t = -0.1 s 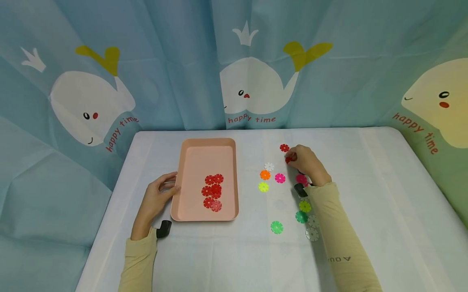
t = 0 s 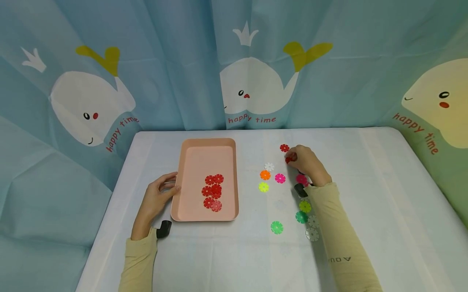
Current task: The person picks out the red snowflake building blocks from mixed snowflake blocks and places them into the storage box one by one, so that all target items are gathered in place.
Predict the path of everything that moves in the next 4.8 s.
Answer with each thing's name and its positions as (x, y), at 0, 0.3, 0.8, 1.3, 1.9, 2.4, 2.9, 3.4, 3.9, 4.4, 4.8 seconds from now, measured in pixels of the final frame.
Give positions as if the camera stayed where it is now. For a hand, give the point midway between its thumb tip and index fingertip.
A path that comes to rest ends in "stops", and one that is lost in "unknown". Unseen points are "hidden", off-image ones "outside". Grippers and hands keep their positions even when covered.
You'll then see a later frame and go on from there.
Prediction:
red snowflake block: (290, 160) (290, 160) (290, 160) (290, 160) (288, 161) (288, 162) (288, 162) (286, 162) (282, 162) (277, 163) (271, 163)
right hand: (296, 161) (298, 161) (298, 162) (298, 161) (297, 163) (298, 164) (297, 163) (295, 163) (292, 162) (285, 162) (281, 163)

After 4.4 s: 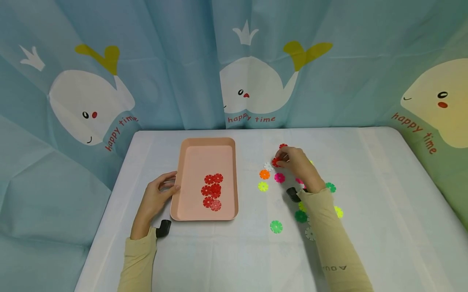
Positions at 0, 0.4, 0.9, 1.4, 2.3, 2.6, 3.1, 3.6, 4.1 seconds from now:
red snowflake block: (276, 162) (271, 163) (267, 162) (260, 162) (244, 162) (239, 162) (231, 163) (221, 164) (216, 166)
right hand: (285, 162) (281, 163) (276, 162) (270, 162) (253, 163) (247, 163) (239, 164) (230, 165) (224, 166)

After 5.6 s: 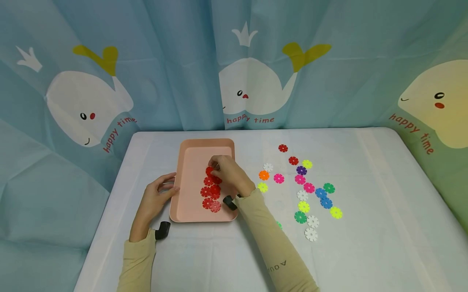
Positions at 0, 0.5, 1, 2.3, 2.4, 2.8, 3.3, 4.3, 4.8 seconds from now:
right hand: (218, 171) (220, 170) (221, 168) (241, 163) (243, 163) (253, 163) (265, 163) (284, 161) (290, 162)

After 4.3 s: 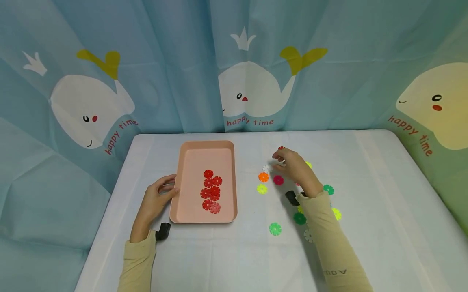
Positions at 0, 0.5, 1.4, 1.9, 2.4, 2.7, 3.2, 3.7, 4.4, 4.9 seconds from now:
red snowflake block: (292, 162) (292, 162) (292, 162) (292, 161) (290, 162) (289, 162) (282, 163) (274, 164) (262, 164) (255, 166)
right hand: (283, 163) (289, 163) (296, 164) (298, 163) (297, 164) (296, 165) (289, 166) (281, 167) (269, 166) (262, 168)

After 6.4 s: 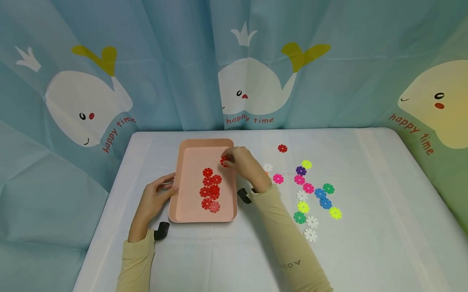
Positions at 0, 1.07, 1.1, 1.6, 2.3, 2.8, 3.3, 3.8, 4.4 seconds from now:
red snowflake block: (224, 161) (216, 167) (216, 167) (215, 169) stops
right hand: (231, 163) (224, 166) (224, 166) (223, 167) (224, 165) (225, 163) (234, 158) (247, 155) (263, 153)

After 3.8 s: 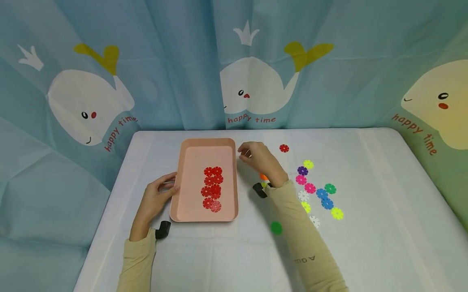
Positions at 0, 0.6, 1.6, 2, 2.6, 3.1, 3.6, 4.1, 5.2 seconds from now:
red snowflake block: (284, 148) (284, 148) (284, 148) (284, 148) (284, 148) (284, 147) (283, 150) (281, 154) (278, 155)
right hand: (248, 155) (264, 153) (282, 149) (286, 148) (289, 149) (290, 148) (290, 153) (288, 155) (284, 157)

